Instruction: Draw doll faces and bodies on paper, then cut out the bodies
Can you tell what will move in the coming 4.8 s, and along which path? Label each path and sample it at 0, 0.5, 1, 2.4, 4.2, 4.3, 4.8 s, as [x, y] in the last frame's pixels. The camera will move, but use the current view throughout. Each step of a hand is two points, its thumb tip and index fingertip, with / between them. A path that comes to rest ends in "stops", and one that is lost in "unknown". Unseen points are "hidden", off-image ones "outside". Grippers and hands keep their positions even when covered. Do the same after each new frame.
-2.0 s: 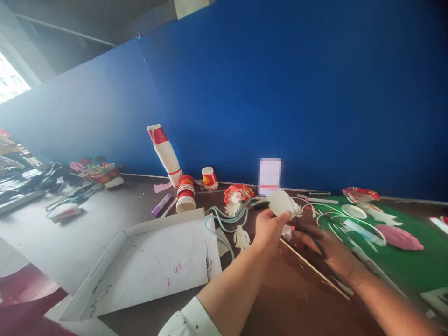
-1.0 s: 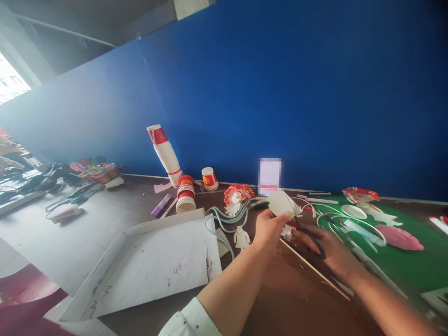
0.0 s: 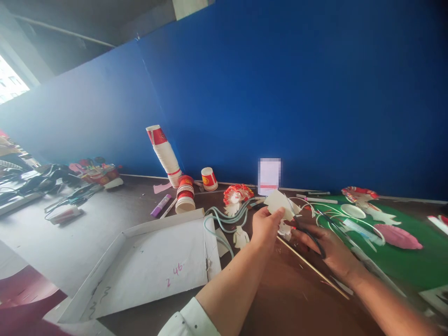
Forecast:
white paper piece: [279, 203] [279, 205] [279, 206] [282, 207] hidden [283, 210] [286, 213]
right hand: [292, 234]/[284, 227] [292, 235]/[284, 228] [293, 233]/[286, 229] [294, 230]/[297, 242] [294, 232]/[285, 227] [293, 232]/[285, 226] [294, 234]/[288, 230]

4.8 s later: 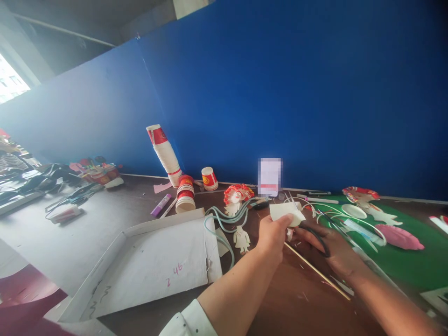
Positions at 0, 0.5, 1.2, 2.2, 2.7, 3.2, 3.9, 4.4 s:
left hand: [296, 215]/[292, 217] [297, 215]/[292, 217] [296, 213]/[291, 216] [295, 213]/[291, 213] [295, 212]/[290, 213] [292, 211]/[288, 212] [289, 209]/[284, 216] [287, 209]/[284, 214]
right hand: [295, 234]/[289, 230] [294, 232]/[288, 232] [295, 231]/[288, 229] [295, 232]/[291, 231] [296, 232]/[298, 240] [297, 230]/[293, 235] [297, 232]/[292, 233] [295, 233]/[289, 231]

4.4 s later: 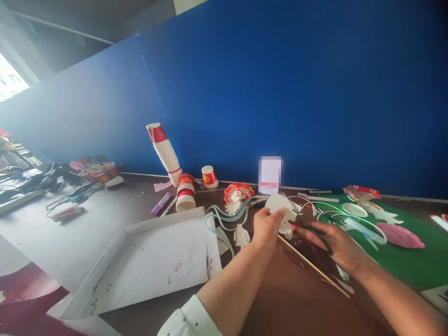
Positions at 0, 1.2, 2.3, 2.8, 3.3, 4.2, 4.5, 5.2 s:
right hand: [296, 231]/[289, 229] [296, 230]/[293, 236] [294, 232]/[288, 227] [291, 235]/[291, 240] [292, 233]/[296, 243] [292, 233]/[298, 244] [291, 234]/[297, 242] [293, 232]/[292, 238]

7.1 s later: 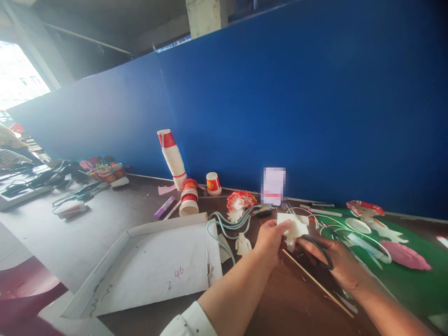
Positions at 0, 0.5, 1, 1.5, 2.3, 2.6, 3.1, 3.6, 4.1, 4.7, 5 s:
white paper piece: [293, 225] [299, 226] [301, 228] [301, 228] [295, 229] stops
black-handled scissors: [308, 239] [317, 240] [319, 242] [319, 242] [318, 244] stops
left hand: [296, 218]/[289, 225] [302, 222]/[298, 224] [304, 224]/[300, 227] [305, 224]/[299, 227] [298, 223]/[292, 225] [298, 223]/[291, 225] [298, 223]/[291, 225] [297, 222]/[290, 225] [294, 223]/[291, 226] [298, 223]/[295, 226] [299, 223]/[294, 225]
right hand: [299, 239]/[304, 256] [304, 240]/[318, 258] [305, 244]/[315, 257] [306, 246]/[318, 258] [308, 246]/[307, 255] [307, 247]/[310, 259] [306, 246]/[306, 255] [305, 245]/[299, 249] [302, 245]/[296, 249] [303, 242]/[305, 255] [304, 244]/[305, 256]

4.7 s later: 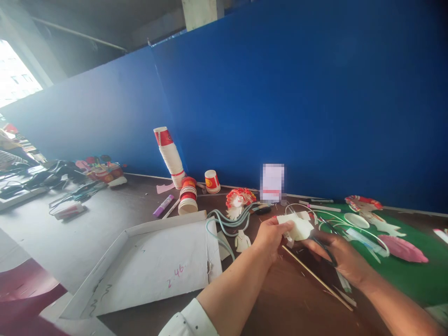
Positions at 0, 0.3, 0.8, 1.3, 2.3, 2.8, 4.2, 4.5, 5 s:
white paper piece: [295, 226] [294, 226] [294, 225] [292, 223] [287, 220] stops
left hand: [298, 220]/[294, 222] [298, 220]/[294, 222] [298, 219]/[293, 221] [297, 221]/[291, 218] stops
right hand: [303, 238]/[304, 251] [303, 240]/[305, 251] [302, 239]/[304, 251] [302, 239]/[303, 248] [299, 241]/[304, 250] [299, 242]/[311, 254] [302, 241]/[310, 255] [301, 242]/[309, 254] [299, 242]/[296, 246]

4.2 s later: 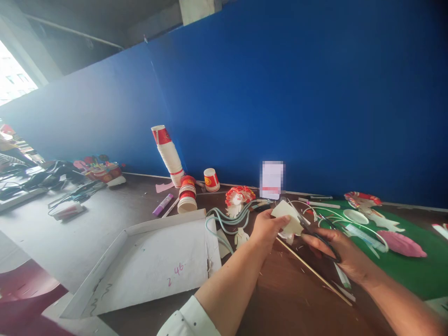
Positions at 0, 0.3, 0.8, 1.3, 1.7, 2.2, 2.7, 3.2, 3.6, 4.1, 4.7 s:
black-handled scissors: [312, 232] [312, 233] [311, 234] [310, 234] [310, 234] [307, 231] stops
right hand: [301, 237]/[310, 251] [301, 238]/[308, 251] [299, 239]/[295, 243] [298, 237]/[298, 246] [298, 239]/[293, 239] [298, 234]/[292, 235] [293, 240]/[285, 235] [295, 239]/[293, 245] [295, 238]/[287, 235] stops

